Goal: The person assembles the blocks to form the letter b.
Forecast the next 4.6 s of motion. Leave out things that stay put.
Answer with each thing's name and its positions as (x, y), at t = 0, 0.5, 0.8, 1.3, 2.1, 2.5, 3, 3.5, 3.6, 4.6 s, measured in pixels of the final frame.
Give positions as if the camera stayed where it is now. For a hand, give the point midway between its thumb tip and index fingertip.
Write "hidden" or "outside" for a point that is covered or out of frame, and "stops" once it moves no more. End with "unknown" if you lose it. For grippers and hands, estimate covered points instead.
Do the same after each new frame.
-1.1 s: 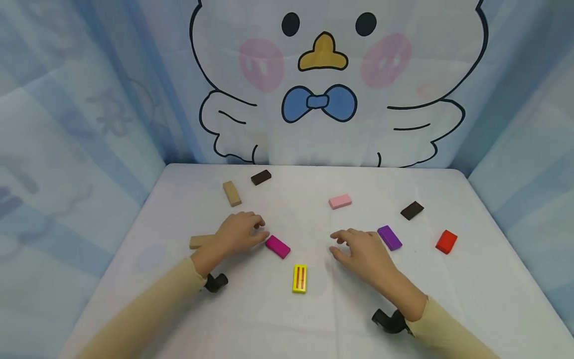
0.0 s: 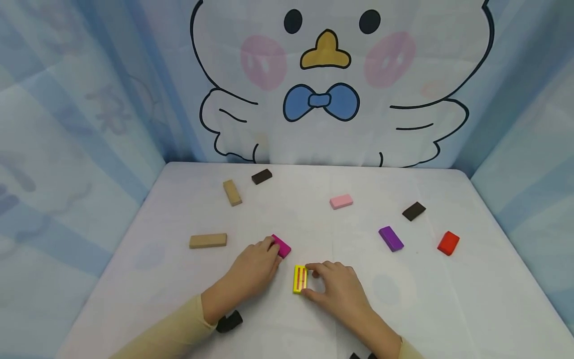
magenta block: (281, 246) (284, 241) (288, 241) (295, 249) stops
long plain wooden block: (208, 240) (208, 240) (208, 240) (208, 240) (208, 240) (208, 240) (208, 240) (208, 240) (210, 239) (223, 231)
left hand: (281, 254) (285, 247) (286, 249) (291, 256) (295, 260) (296, 260) (291, 265) (240, 240) (230, 240) (228, 239)

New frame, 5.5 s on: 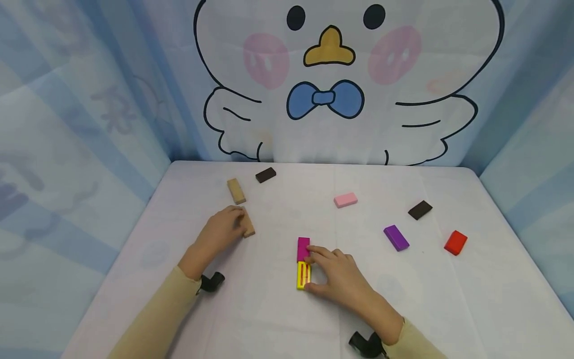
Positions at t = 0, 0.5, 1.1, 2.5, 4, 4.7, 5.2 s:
long plain wooden block: (247, 222) (258, 217) (283, 211) (305, 224) stops
long plain wooden block: (236, 190) (236, 190) (236, 190) (236, 190) (237, 191) (241, 187) (253, 184)
left hand: (247, 220) (259, 217) (285, 211) (306, 225) (236, 189) (242, 184) (254, 181)
right hand: (306, 274) (307, 273) (306, 274) (307, 276) (302, 260) stops

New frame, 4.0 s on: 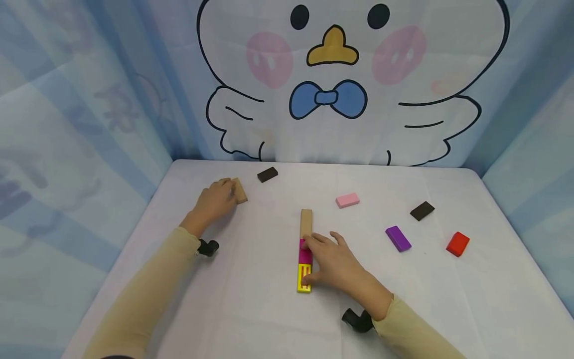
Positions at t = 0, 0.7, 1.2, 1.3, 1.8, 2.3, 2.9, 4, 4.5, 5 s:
long plain wooden block: (239, 190) (243, 187) (255, 184) (257, 184) (271, 183) (288, 186) (301, 189) (308, 197) stops
dark brown block: (267, 175) (267, 175) (267, 175) (270, 174) (284, 174) (296, 175) (310, 177) stops
left hand: (238, 189) (244, 184) (256, 181) (258, 181) (272, 181) (289, 183) (303, 186) (309, 195) (306, 203) (309, 232)

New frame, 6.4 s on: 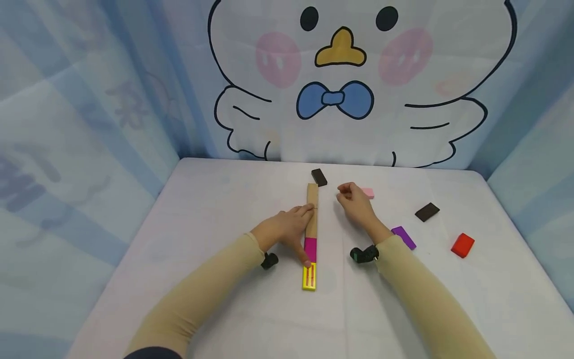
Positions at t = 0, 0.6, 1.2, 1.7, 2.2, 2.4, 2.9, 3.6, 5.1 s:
dark brown block: (319, 177) (321, 178) (335, 188) (339, 199) (333, 209) (331, 211) (329, 215) stops
right hand: (340, 191) (326, 179) (340, 192) (343, 203) (339, 213) (338, 215) (334, 219) (334, 219) (372, 199)

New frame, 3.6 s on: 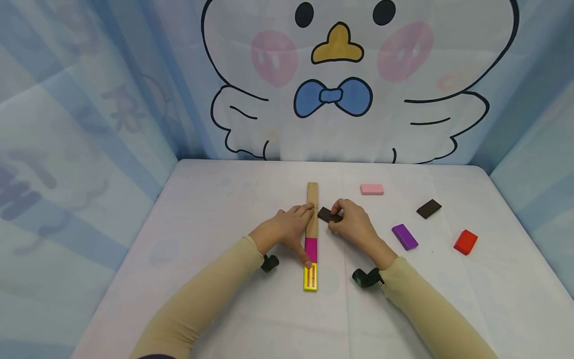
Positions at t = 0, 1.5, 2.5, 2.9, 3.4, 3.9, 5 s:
light pink block: (371, 188) (365, 200) (354, 229) (351, 231) (351, 230) (350, 229) (347, 220)
right hand: (334, 219) (373, 197) (362, 229) (358, 233) (357, 232) (354, 227) (342, 218)

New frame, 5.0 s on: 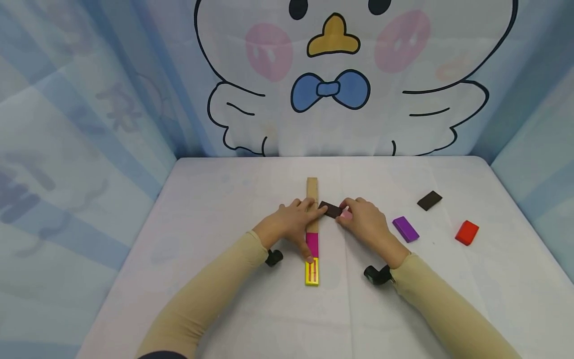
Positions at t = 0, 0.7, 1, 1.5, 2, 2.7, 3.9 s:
dark brown block: (430, 200) (430, 200) (430, 200) (430, 200) (429, 200) (416, 212) (373, 242)
right hand: (341, 213) (348, 213) (354, 212) (417, 204) (432, 201) (416, 213) (376, 243)

